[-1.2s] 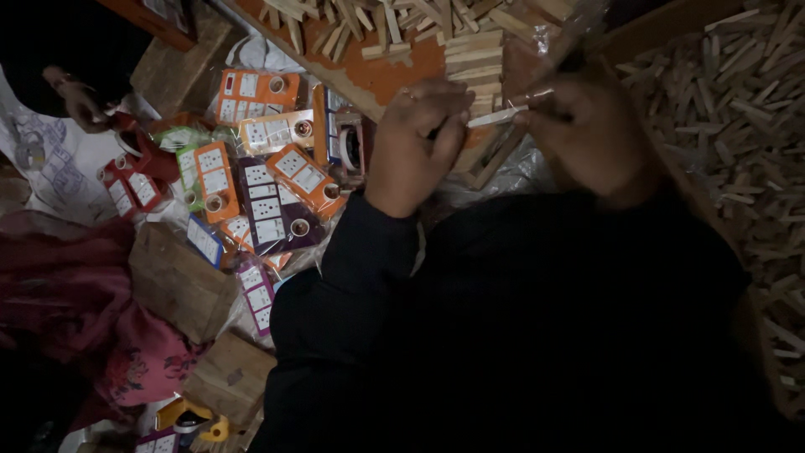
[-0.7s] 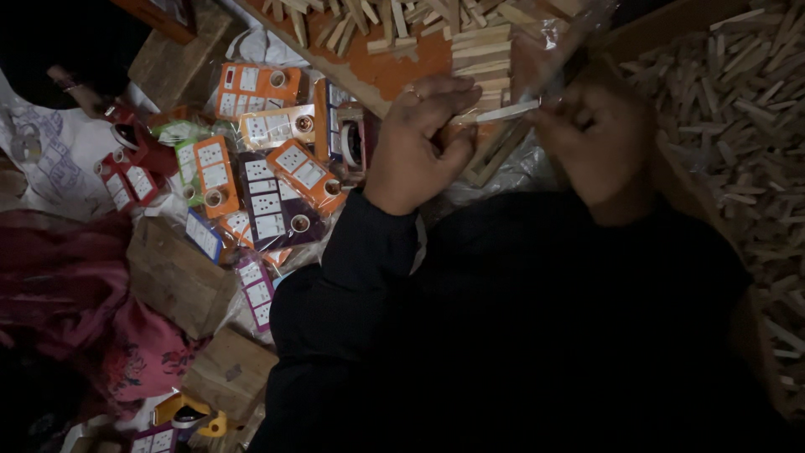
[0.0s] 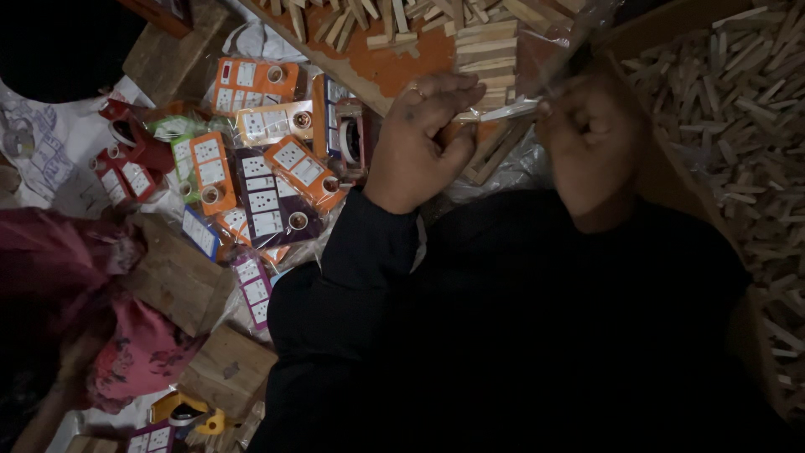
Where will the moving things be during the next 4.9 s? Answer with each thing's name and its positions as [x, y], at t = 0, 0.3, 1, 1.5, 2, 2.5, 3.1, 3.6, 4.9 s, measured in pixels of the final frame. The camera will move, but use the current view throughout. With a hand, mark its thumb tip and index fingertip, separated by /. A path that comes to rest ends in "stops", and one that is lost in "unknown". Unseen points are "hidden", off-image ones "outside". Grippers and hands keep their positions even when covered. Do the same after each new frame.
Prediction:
clear plastic bag: [541, 65] [543, 65] [560, 55] [562, 52] [561, 52] [564, 54] [565, 58] [554, 61] [548, 68]
row of wooden sticks: [487, 59] [486, 60] [506, 56] [511, 53] [510, 53] [513, 53] [512, 55] [496, 62] [496, 62]
left hand: [469, 128]/[482, 94] [475, 124]/[481, 93] [486, 119]/[483, 90] [494, 111]/[487, 95] [489, 117]/[476, 99] [489, 112]/[478, 111] [485, 116]/[484, 89] [452, 116]/[439, 104] [439, 107]/[433, 111]
right hand: [549, 100]/[556, 114] [545, 98]/[557, 103] [557, 101]/[567, 92] [569, 99]/[597, 114] [572, 91]/[591, 95] [553, 105]/[579, 113] [559, 102]/[573, 91] [534, 105]/[542, 98] [532, 115]/[536, 104]

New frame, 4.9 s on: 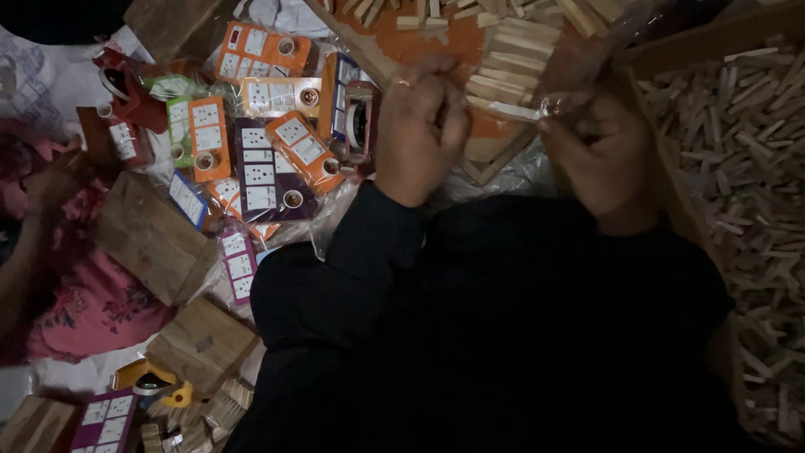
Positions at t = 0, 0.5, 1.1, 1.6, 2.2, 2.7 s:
clear plastic bag: [566, 78] [562, 77] [565, 73] [566, 75] [562, 83] [556, 92]
row of wooden sticks: [513, 65] [510, 66] [513, 68] [511, 68] [514, 76] [515, 83]
right hand: [544, 122]/[549, 113] [525, 125]/[538, 104] [540, 127]/[544, 118] [539, 127]/[536, 117] [534, 140]/[530, 118] [525, 150]/[521, 122]

